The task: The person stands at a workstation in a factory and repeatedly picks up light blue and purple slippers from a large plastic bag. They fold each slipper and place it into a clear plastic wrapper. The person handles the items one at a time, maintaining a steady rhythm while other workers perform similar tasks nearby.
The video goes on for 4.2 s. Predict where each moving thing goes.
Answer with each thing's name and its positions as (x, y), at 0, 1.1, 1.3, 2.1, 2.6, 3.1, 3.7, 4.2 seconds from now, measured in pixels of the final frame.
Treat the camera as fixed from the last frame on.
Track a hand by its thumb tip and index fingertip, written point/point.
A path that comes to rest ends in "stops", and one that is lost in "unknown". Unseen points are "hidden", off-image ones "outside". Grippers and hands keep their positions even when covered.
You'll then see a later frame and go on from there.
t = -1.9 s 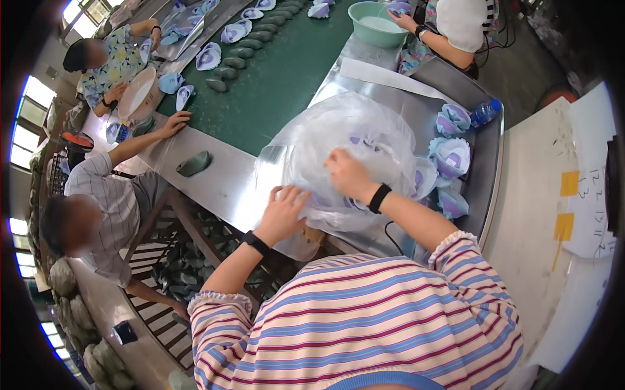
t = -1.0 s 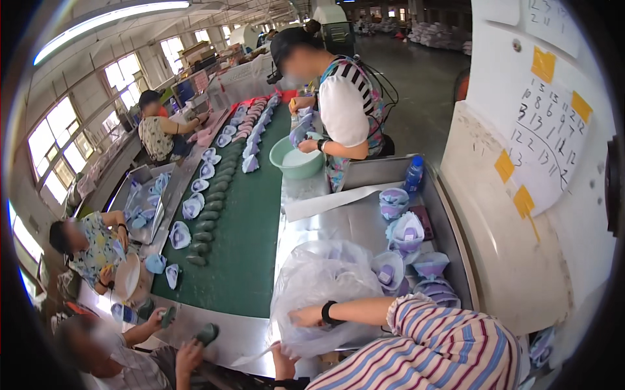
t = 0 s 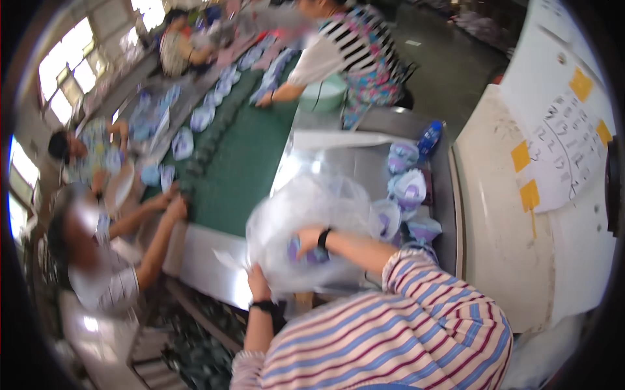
large translucent plastic bag: (311, 232) (305, 244) (305, 244) (305, 244) (311, 233) (319, 233) (310, 237) (310, 237)
blue and purple slipper uppers: (309, 252) (309, 233) (292, 224) (293, 205) hidden hidden hidden hidden
blue and purple slipper uppers: hidden (330, 231) (349, 206) (369, 207) (400, 176) (389, 165) stops
blue and purple slipper uppers: hidden hidden hidden hidden (333, 255) (340, 247) (310, 248) (288, 210)
left hand: (257, 267)/(259, 264) (305, 246)/(296, 231) (291, 238)/(285, 224) (292, 212)/(298, 205) (343, 227)/(346, 227) (332, 268)/(331, 255) (285, 251)/(304, 246) (263, 224)/(277, 217)
right hand: (299, 259)/(294, 240) (333, 230)/(323, 207) (360, 217)/(336, 205) (377, 207)/(363, 204) (416, 188)/(402, 188) (354, 239)/(352, 220) (336, 238)/(334, 222) (335, 248)/(334, 240)

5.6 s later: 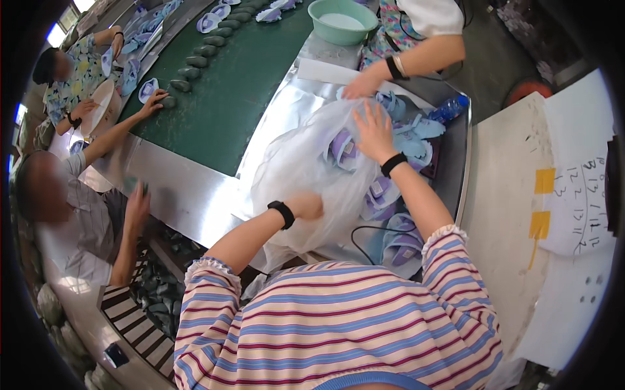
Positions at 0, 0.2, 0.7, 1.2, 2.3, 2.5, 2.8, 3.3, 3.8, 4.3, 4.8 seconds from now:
large translucent plastic bag: (312, 180) (313, 176) (317, 177) (318, 171) (318, 171) (318, 171) (318, 171) (320, 163) (283, 188) (342, 232) (378, 314)
blue and purple slipper uppers: (342, 149) (339, 144) (326, 150) (270, 152) (285, 79) (336, 93) (336, 93) (336, 93) (336, 93) hidden hidden
blue and purple slipper uppers: (342, 149) (339, 144) (326, 149) (287, 169) (305, 152) (321, 159) (218, 102) (169, 102) (129, 104) (129, 104) hidden
left hand: (320, 206)/(317, 207) (342, 165)/(345, 158) (302, 157)/(310, 148) (267, 165)/(276, 152) (278, 82)/(274, 79) (315, 106)/(315, 109) (219, 107)/(220, 97) (263, 189)/(248, 175) (190, 217)/(192, 206) (230, 237)/(206, 211) (356, 308)/(371, 287)
right hand: (360, 143)/(358, 113) (353, 148)/(353, 120) (362, 155)/(362, 144) (299, 171)/(303, 131) (329, 154)/(323, 131) (340, 164)/(345, 141) (317, 172)/(322, 145) (347, 231)/(333, 206) (303, 202)/(299, 193) (279, 327)/(279, 324) (351, 374)/(388, 326)

